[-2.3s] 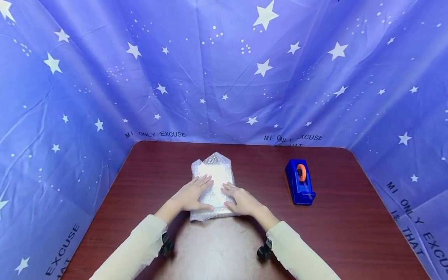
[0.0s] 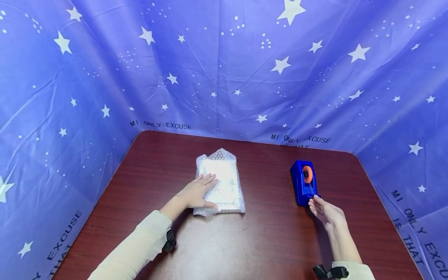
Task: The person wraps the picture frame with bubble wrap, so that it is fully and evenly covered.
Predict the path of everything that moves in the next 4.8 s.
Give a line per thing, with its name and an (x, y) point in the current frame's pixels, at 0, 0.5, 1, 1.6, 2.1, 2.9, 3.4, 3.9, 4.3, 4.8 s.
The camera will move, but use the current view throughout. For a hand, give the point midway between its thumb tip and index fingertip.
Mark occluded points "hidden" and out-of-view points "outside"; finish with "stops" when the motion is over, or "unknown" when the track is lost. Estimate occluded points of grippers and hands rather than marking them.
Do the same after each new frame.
strip of clear adhesive tape: (312, 191) (315, 189) (317, 195) (314, 200) (313, 198) (314, 201) (314, 201) (314, 200) (315, 207) (298, 198)
right hand: (318, 199) (323, 198) (324, 205) (319, 209) (317, 206) (319, 209) (320, 208) (321, 203) (323, 209) (303, 199)

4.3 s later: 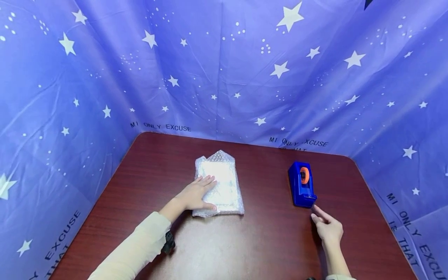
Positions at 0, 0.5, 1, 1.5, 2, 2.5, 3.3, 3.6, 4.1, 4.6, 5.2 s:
strip of clear adhesive tape: (312, 208) (295, 199) (256, 187) (233, 180) (221, 180) (222, 180) (228, 178) (228, 178) hidden hidden hidden
right hand: (320, 211) (301, 200) (262, 189) (237, 183) (226, 182) (224, 183) (236, 177) (236, 175) (227, 193) (230, 189) (223, 194)

